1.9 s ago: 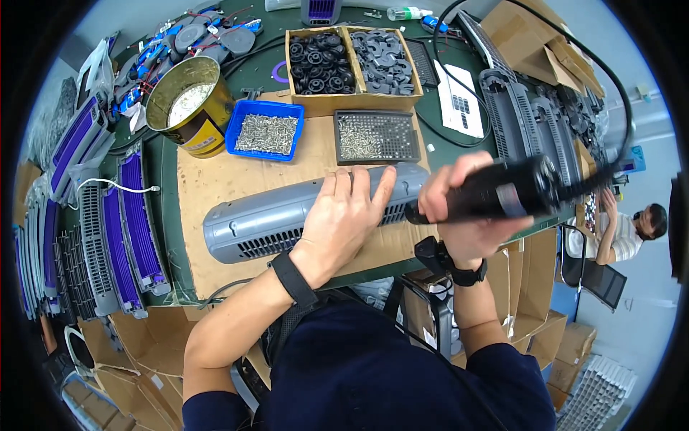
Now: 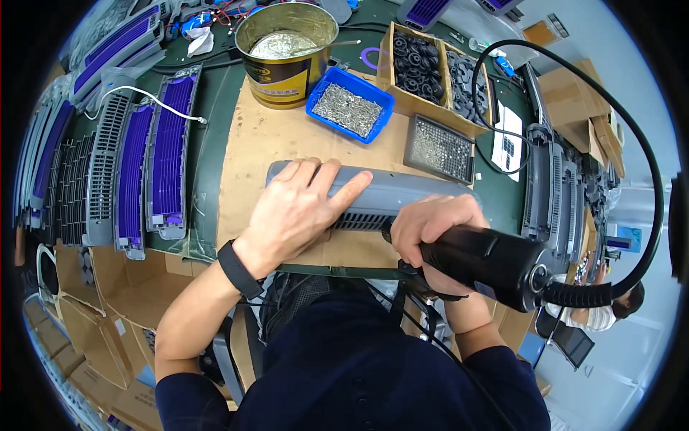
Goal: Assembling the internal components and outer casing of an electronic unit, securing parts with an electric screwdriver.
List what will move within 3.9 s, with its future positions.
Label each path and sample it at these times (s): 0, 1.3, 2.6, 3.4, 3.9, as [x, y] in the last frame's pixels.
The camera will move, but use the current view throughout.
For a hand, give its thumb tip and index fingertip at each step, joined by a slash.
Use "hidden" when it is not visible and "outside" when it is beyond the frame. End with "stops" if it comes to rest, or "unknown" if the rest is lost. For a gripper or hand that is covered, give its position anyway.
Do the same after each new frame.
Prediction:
black electric screwdriver: [474, 259] [382, 269] [522, 191] [515, 133] [437, 144]
assembled grey tower fan body with purple grille: [371, 199] [370, 212] [361, 214] [364, 214] [352, 213]
left hand: [324, 216]/[366, 173] [315, 236]/[342, 185] [354, 244]/[386, 186] [312, 236]/[337, 165] [312, 239]/[329, 180]
right hand: [452, 279]/[422, 223] [323, 270]/[330, 231] [570, 217]/[501, 168] [589, 171]/[492, 79] [508, 160]/[381, 138]

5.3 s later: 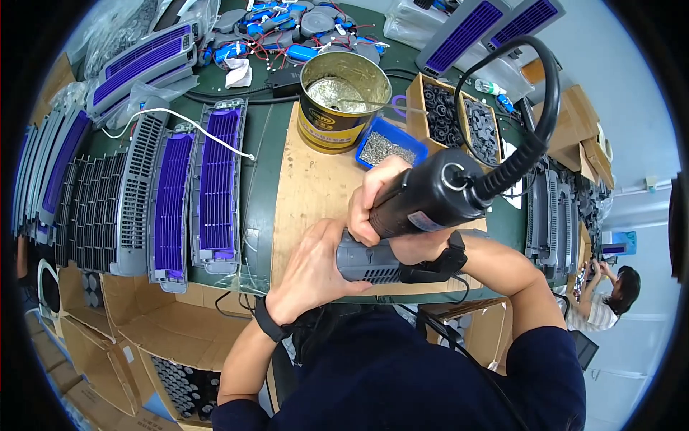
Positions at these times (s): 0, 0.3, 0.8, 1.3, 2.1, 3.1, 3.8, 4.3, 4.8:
black electric screwdriver: [418, 199] [391, 195] [543, 161] [503, 237] stops
assembled grey tower fan body with purple grille: [396, 256] [407, 254] [414, 251] [413, 254] [434, 261] [523, 357] [491, 334] [503, 318] hidden
left hand: [362, 281]/[350, 224] [357, 283]/[345, 228] [353, 284]/[341, 223] [335, 277]/[354, 230] [355, 211]/[361, 239] [444, 315]/[464, 281] [416, 253]/[413, 237] [413, 263]/[414, 247] [403, 267]/[404, 250]
right hand: [458, 206]/[356, 194] [411, 215]/[352, 190] [557, 163]/[545, 142] [496, 238]/[497, 220] [500, 267]/[494, 250] [554, 381]/[554, 374] [499, 337]/[507, 343] [514, 302]/[529, 302] [538, 209]/[541, 204]

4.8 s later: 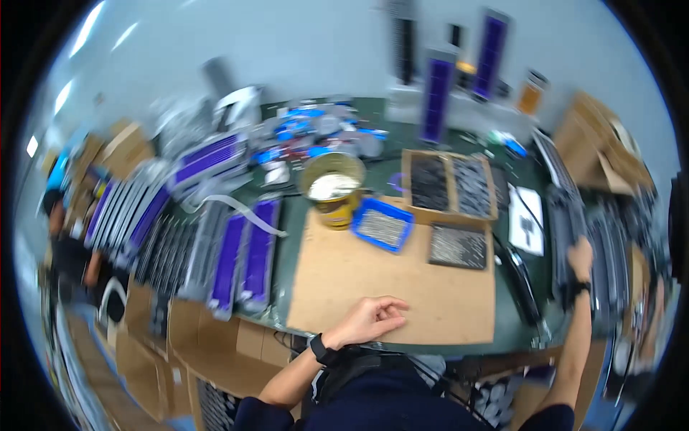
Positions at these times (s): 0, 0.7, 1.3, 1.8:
grey vented half casing: [564, 246] [436, 292] [263, 314] [263, 314]
left hand: [397, 322]/[401, 308] [198, 266]/[193, 258] [192, 276]/[181, 266] [150, 281]/[137, 272]
right hand: [570, 244]/[573, 236] [480, 292]/[473, 286] [413, 313]/[404, 311] [406, 316]/[402, 316]

